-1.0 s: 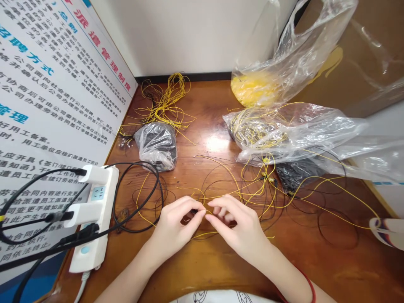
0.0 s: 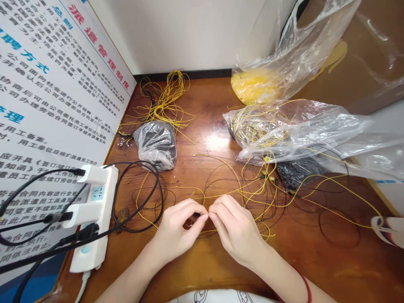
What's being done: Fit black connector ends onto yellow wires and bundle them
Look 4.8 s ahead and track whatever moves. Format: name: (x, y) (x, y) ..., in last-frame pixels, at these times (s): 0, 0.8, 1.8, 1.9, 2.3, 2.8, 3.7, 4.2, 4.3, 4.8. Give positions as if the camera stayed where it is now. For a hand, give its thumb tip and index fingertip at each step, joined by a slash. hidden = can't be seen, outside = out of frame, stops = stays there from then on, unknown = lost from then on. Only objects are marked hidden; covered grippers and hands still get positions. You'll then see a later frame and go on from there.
thin yellow wire with black connector end: (208, 214) (208, 213) (209, 215) (210, 214) (208, 214) (209, 219) (205, 208) (202, 199) (203, 201) (206, 211)
left hand: (204, 213)/(206, 220) (203, 211)/(205, 217) (206, 214)/(207, 221) (205, 213)/(206, 220) (203, 212)/(206, 218) (205, 215)/(207, 223) (201, 208)/(206, 211) (196, 202)/(202, 199) (198, 204)/(203, 203) (200, 208)/(202, 216)
right hand: (213, 210)/(209, 220) (213, 211)/(209, 217) (213, 210)/(216, 224) (214, 212)/(215, 219) (214, 211)/(210, 216) (214, 214)/(211, 224) (221, 201)/(222, 219) (220, 214)/(201, 199) (220, 214)/(203, 201) (214, 214)/(209, 219)

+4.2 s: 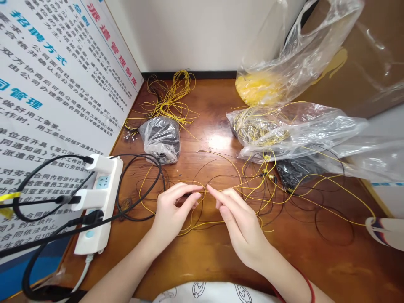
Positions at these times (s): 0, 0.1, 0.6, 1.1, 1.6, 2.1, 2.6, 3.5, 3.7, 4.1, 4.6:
thin yellow wire with black connector end: (205, 190) (205, 192) (207, 202) (208, 195) (212, 203) (214, 204) (215, 208) (216, 210) (216, 210) (214, 209) (213, 208)
left hand: (198, 193)/(204, 191) (200, 195)/(205, 194) (202, 199)/(203, 207) (199, 195)/(204, 199) (207, 202)/(209, 207) (208, 202)/(209, 208) (209, 207)/(211, 211) (210, 208)/(212, 213) stops
right hand: (221, 204)/(204, 189) (221, 204)/(205, 191) (215, 205)/(210, 209) (216, 199)/(215, 205) (218, 204)/(217, 195) (221, 200)/(221, 208) (220, 200)/(221, 215) (224, 206)/(220, 213) (222, 206)/(219, 213) stops

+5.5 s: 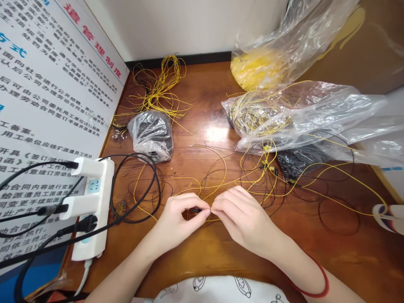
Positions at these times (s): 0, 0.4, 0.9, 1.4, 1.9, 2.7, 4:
right hand: (216, 207)/(214, 215) (215, 204)/(215, 213) (213, 204)/(213, 215) (218, 207)/(212, 211) (213, 209)/(211, 213) (213, 209)/(211, 215) (210, 210)/(219, 225)

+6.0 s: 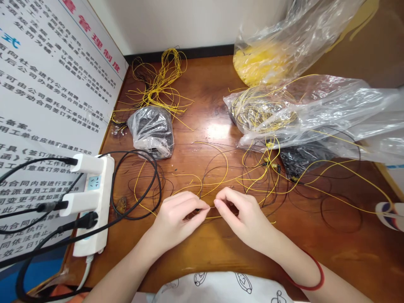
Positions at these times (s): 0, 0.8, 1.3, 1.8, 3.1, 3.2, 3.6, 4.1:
thin yellow wire with black connector end: (212, 206) (210, 212) (210, 211) (212, 208) (232, 214) (231, 214) (227, 218) (228, 226)
left hand: (207, 207)/(210, 211) (207, 210)/(210, 217) (208, 208)/(211, 214) (209, 209)/(212, 212) (230, 212)/(231, 218) (229, 214)/(230, 217) (224, 219)/(224, 224) (229, 224)/(229, 238)
right hand: (216, 200)/(220, 211) (216, 212)/(212, 214) (215, 208)/(213, 213) (215, 209)/(215, 214) (239, 213)/(238, 223) (236, 212)/(236, 223) (227, 214)/(231, 224) (235, 224)/(235, 237)

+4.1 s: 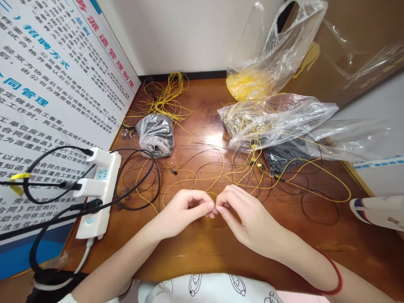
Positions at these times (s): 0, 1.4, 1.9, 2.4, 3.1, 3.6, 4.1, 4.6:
thin yellow wire with black connector end: (215, 206) (211, 202) (210, 198) stops
left hand: (216, 204)/(216, 217) (211, 202)/(211, 206) (208, 196)/(209, 201) (203, 193)/(206, 197) (202, 193)/(207, 197) (203, 194)/(208, 197) (204, 197)/(208, 198) (204, 197)/(209, 200)
right hand: (221, 203)/(220, 214) (214, 197)/(216, 207) (211, 195)/(214, 203) (203, 196)/(213, 203) (214, 192)/(221, 202) (216, 198)/(211, 200) (215, 195)/(209, 197) (211, 195)/(210, 201)

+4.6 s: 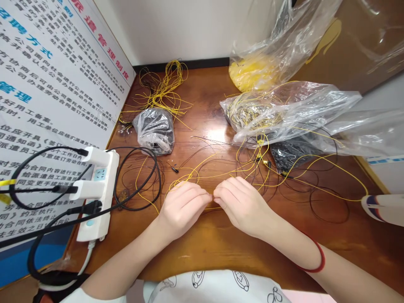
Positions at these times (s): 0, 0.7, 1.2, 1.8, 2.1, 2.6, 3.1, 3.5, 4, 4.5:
left hand: (208, 198)/(214, 202) (210, 196)/(215, 198) (210, 198)/(213, 200) (209, 197)/(215, 196) (209, 197)/(215, 195) (209, 197)/(215, 197) (209, 195)/(214, 198) (209, 195)/(215, 191) (209, 194)/(216, 196) (208, 193)/(214, 198)
right hand: (216, 196)/(214, 201) (216, 204)/(215, 196) (216, 195)/(213, 201) (216, 194)/(216, 200) (216, 193)/(216, 202) (214, 193)/(218, 204) (215, 193)/(218, 203) (217, 195)/(218, 205) (217, 195)/(220, 205) (216, 194)/(226, 207)

